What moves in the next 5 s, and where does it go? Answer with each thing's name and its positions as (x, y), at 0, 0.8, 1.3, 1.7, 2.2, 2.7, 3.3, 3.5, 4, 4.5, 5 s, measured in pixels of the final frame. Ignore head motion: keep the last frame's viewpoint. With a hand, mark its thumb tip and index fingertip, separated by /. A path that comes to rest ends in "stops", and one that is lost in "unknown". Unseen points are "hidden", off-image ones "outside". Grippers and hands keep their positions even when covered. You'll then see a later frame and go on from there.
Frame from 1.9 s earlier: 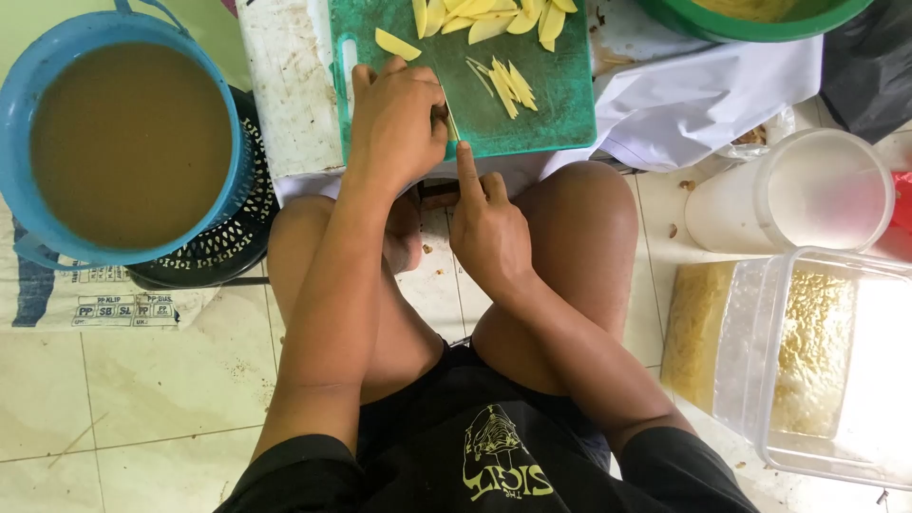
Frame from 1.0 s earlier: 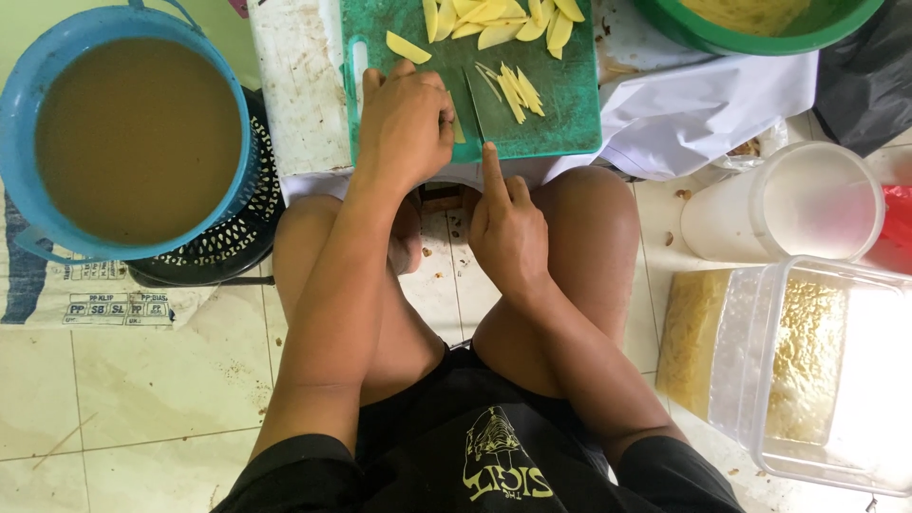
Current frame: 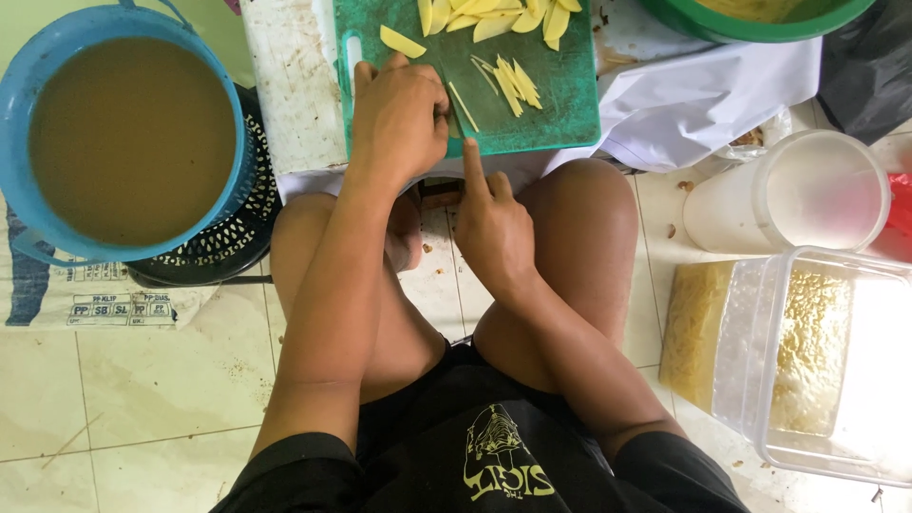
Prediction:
kitchen knife with black handle: (460, 124) (459, 127) (456, 122) (480, 120) (458, 127) (455, 119) (458, 125) (457, 127) (456, 122) (459, 131) (456, 132)

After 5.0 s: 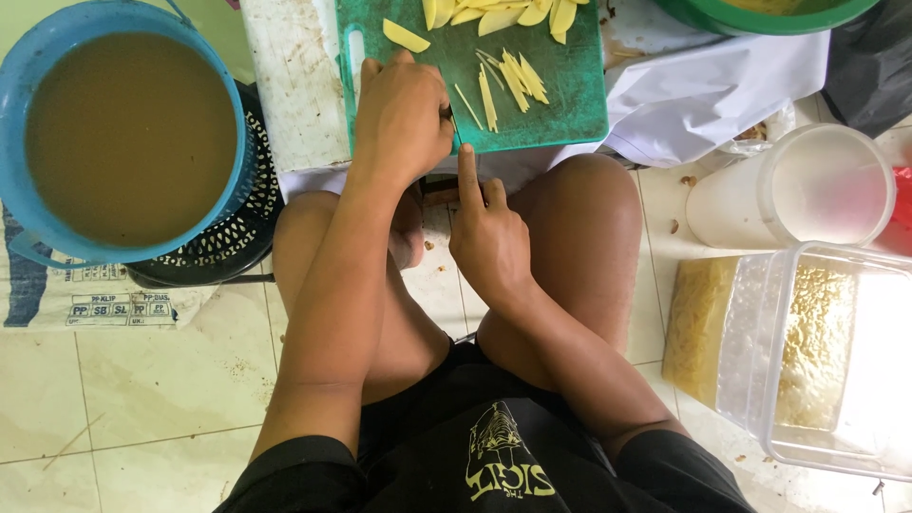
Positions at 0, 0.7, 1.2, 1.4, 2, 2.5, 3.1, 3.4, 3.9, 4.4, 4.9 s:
kitchen knife with black handle: (456, 128) (459, 122) (454, 122) (452, 123) (462, 118) (450, 121) (448, 119) (475, 114) (450, 122) stops
left hand: (434, 116)/(439, 117) (416, 110)/(420, 125) (413, 112)/(420, 123) (419, 112)/(425, 119) (427, 109)/(432, 118) (405, 108)/(410, 117) (418, 110)/(426, 119) (425, 106)/(431, 112) (402, 101)/(408, 116) (428, 118)/(434, 119) (403, 101)/(410, 105)
right hand: (474, 211)/(470, 150) (477, 199)/(474, 141) (471, 199)/(469, 143) (470, 198)/(467, 142) (476, 192)/(474, 134) (469, 196)/(465, 141) (468, 191)/(465, 135) (492, 183)/(490, 128) (474, 197)/(465, 141) (473, 189)/(467, 135) (481, 189)/(465, 138)

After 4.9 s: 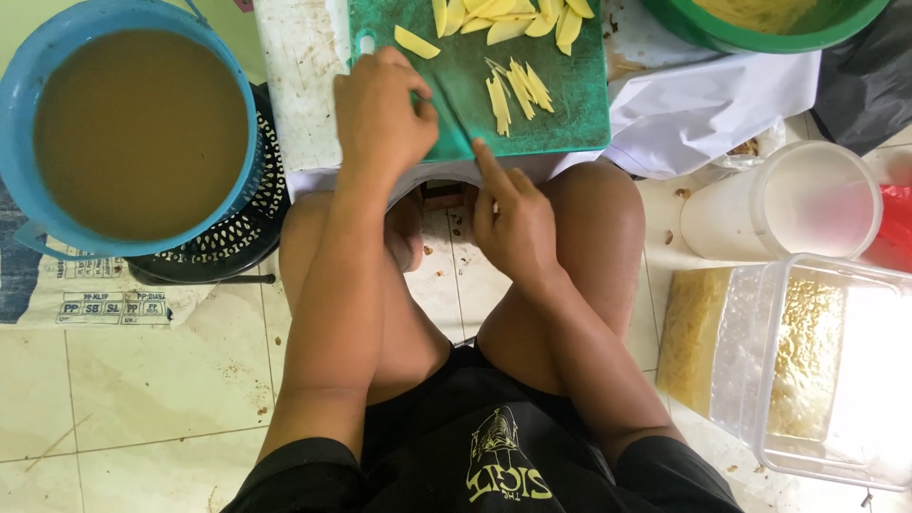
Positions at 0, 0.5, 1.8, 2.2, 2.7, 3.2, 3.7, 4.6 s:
kitchen knife with black handle: (462, 125) (516, 126) (535, 134) (543, 134) (506, 137) (479, 125) (447, 123) (444, 115)
yellow potato slice: (416, 43) (416, 43) (416, 43) (431, 54) (429, 95) (438, 99) stops
left hand: (416, 105)/(424, 109) (452, 120)/(470, 97) (399, 62)/(418, 33) (408, 64)/(425, 50) (427, 105)/(436, 88) (425, 107)/(428, 101) (419, 111)/(424, 118) (421, 111)/(423, 116)
right hand: (492, 192)/(478, 142) (536, 179)/(523, 142) (559, 192)/(558, 146) (568, 191)/(567, 144) (524, 191)/(528, 145) (496, 168)/(491, 124) (468, 189)/(462, 139) (460, 190)/(456, 131)

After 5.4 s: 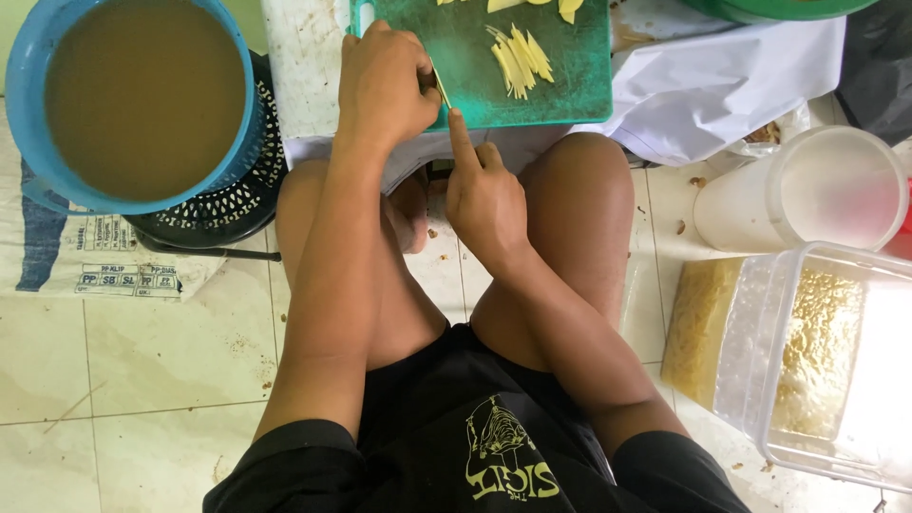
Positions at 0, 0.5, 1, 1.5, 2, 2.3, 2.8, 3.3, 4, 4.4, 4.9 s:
kitchen knife with black handle: (446, 98) (438, 79) (457, 88) (442, 98) (444, 77) (446, 91) (439, 90) (433, 84) (459, 77) (497, 86) (497, 100)
yellow potato slice: (437, 86) (434, 72) (438, 86) (433, 82) (433, 83) (433, 84) (432, 80) (442, 76) (457, 69) (496, 73) hidden
left hand: (419, 86)/(420, 98) (422, 84)/(423, 92) (419, 84)/(422, 99) (417, 87)/(417, 98) (412, 87)/(417, 100) (412, 85)/(415, 100) (398, 86)/(404, 97) (404, 84)/(415, 89) (386, 61)/(399, 54) (489, 77)/(484, 81) (502, 74)/(502, 80)
right hand: (467, 167)/(458, 114) (457, 151)/(453, 90) (475, 162)/(470, 104) (456, 175)/(455, 116) (459, 150)/(456, 93) (466, 162)/(462, 106) (460, 164)/(453, 107) (457, 149)/(451, 96) (485, 147)/(472, 94) (510, 147)/(497, 103) (498, 163)/(489, 114)

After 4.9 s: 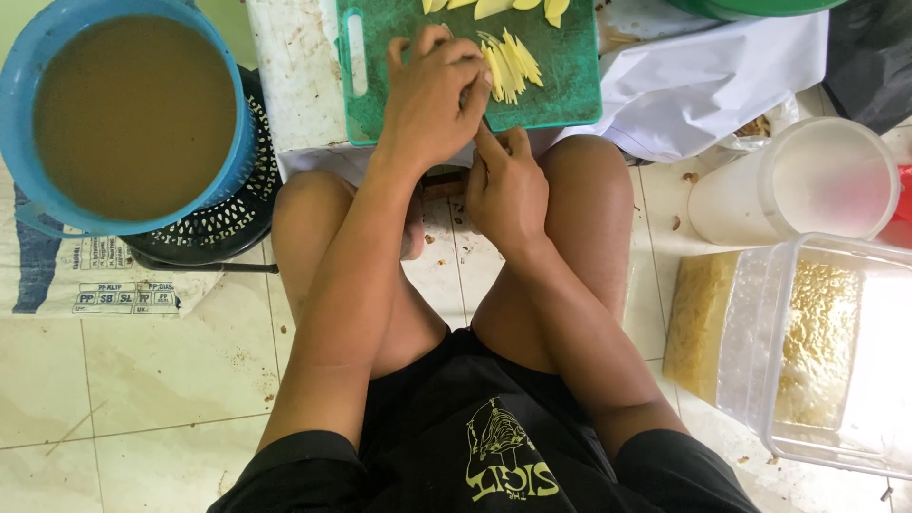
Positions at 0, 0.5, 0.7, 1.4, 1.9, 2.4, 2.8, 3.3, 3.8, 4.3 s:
kitchen knife with black handle: (482, 103) (506, 77) (514, 73) (526, 74) (526, 83) stops
yellow potato slice: hidden hidden hidden (483, 7) (505, 35) (496, 40) (506, 41) (511, 48) (508, 51) (511, 38)
left hand: (485, 77)/(486, 82) (433, 23)/(421, 0) (434, 6)/outside (458, 28)/(460, 25) (486, 49)/(484, 52) (477, 52)/(475, 60) (493, 55)/(488, 62) (502, 56)/(491, 72) (502, 64)/(490, 83) (500, 60)/(494, 71)
right hand: (486, 164)/(475, 116) (514, 133)/(524, 84) (521, 129)/(532, 84) (524, 133)/(544, 82) (523, 143)/(541, 91) stops

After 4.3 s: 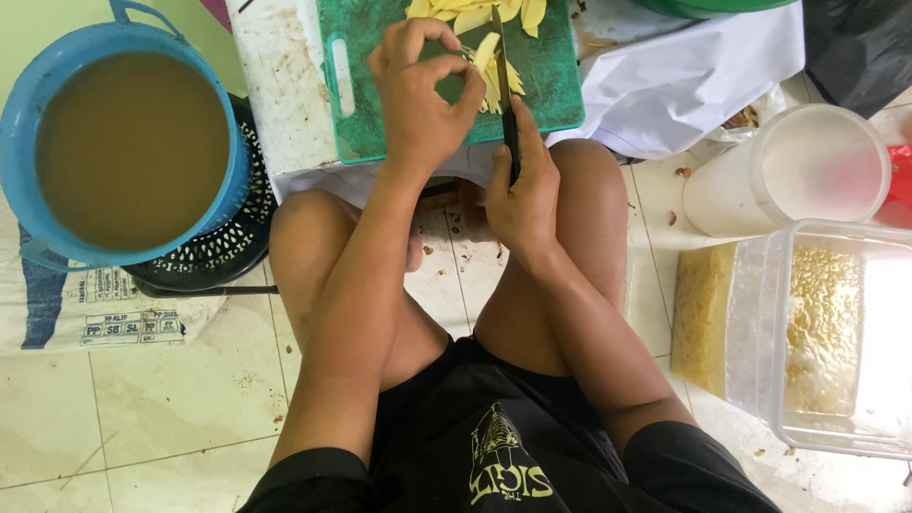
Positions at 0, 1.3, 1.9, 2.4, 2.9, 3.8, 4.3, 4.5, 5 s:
kitchen knife with black handle: (504, 95) (502, 101) (507, 106) (540, 88) (460, 129) (430, 129) stops
yellow potato slice: (484, 51) (480, 65) (484, 55) (444, 30) (411, 102) (417, 106) (420, 108) stops
left hand: (476, 73)/(470, 84) (483, 85)/(472, 100) (481, 75)/(471, 86) (443, 48)/(440, 62) (406, 99)/(392, 131) (416, 117)/(411, 122) stops
right hand: (505, 157)/(517, 102) (503, 163)/(515, 110) (511, 166)/(521, 114) (530, 149)/(555, 97) (472, 184)/(475, 132) (455, 197)/(446, 144) stops

